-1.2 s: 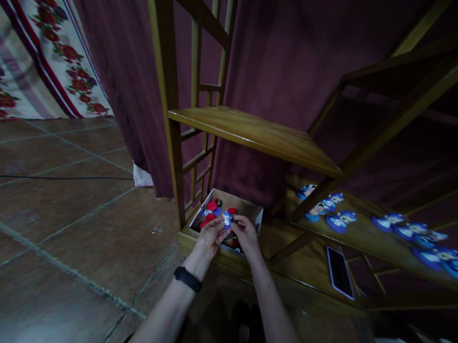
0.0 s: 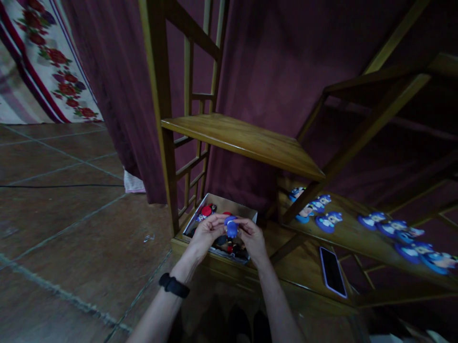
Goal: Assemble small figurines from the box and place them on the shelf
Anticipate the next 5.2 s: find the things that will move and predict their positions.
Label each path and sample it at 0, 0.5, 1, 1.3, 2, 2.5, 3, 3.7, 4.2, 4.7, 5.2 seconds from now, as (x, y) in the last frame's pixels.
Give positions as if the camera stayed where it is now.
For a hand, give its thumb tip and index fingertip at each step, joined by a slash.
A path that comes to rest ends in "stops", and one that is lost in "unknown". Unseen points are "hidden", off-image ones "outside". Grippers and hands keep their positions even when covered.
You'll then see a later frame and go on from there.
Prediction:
left hand: (230, 228)/(230, 218) (224, 231)/(222, 227) (223, 230)/(220, 226) (226, 230)/(221, 225) (225, 230)/(223, 224) (226, 231)/(221, 223) (225, 230)/(220, 226) (228, 231)/(224, 228) (228, 231)/(222, 230) (229, 230)/(224, 228) (229, 231)/(226, 229)
right hand: (235, 229)/(234, 224) (231, 229)/(229, 227) (228, 231)/(227, 227) (228, 229)/(227, 224) (227, 230)/(227, 222) (228, 230)/(227, 223) (226, 229)/(226, 226) (229, 230)/(227, 228) stops

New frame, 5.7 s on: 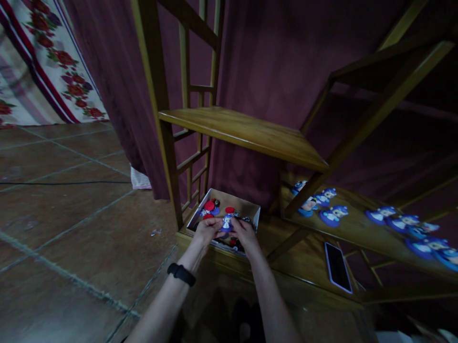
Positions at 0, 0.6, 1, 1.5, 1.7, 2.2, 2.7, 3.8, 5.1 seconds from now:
left hand: (226, 222)/(225, 221) (226, 224)/(223, 220) (224, 221)/(223, 218) (229, 225)/(224, 221) (230, 225)/(224, 223) (225, 223)/(224, 219) (224, 223)/(222, 220) (225, 219)/(221, 213) (229, 222)/(230, 216)

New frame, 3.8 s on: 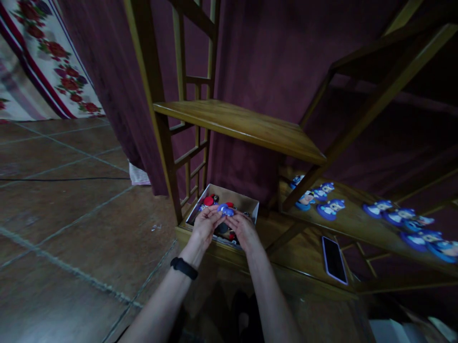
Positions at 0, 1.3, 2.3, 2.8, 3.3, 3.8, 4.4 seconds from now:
left hand: (223, 214)/(219, 208) (227, 216)/(229, 211) (229, 216)/(227, 212) (224, 215)/(222, 211) (225, 217)/(223, 214) stops

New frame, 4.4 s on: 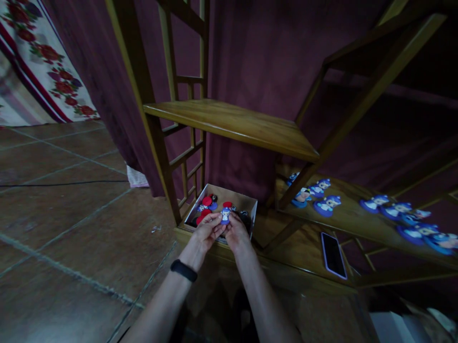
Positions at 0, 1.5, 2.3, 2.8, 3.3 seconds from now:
left hand: (222, 217)/(219, 215) (221, 216)/(217, 212) (222, 221)/(222, 219) (229, 238)/(237, 231) (238, 243)/(245, 235)
right hand: (229, 214)/(229, 213) (229, 216)/(229, 214) (227, 220)/(228, 215) (234, 231)/(235, 226) (239, 229)/(236, 228)

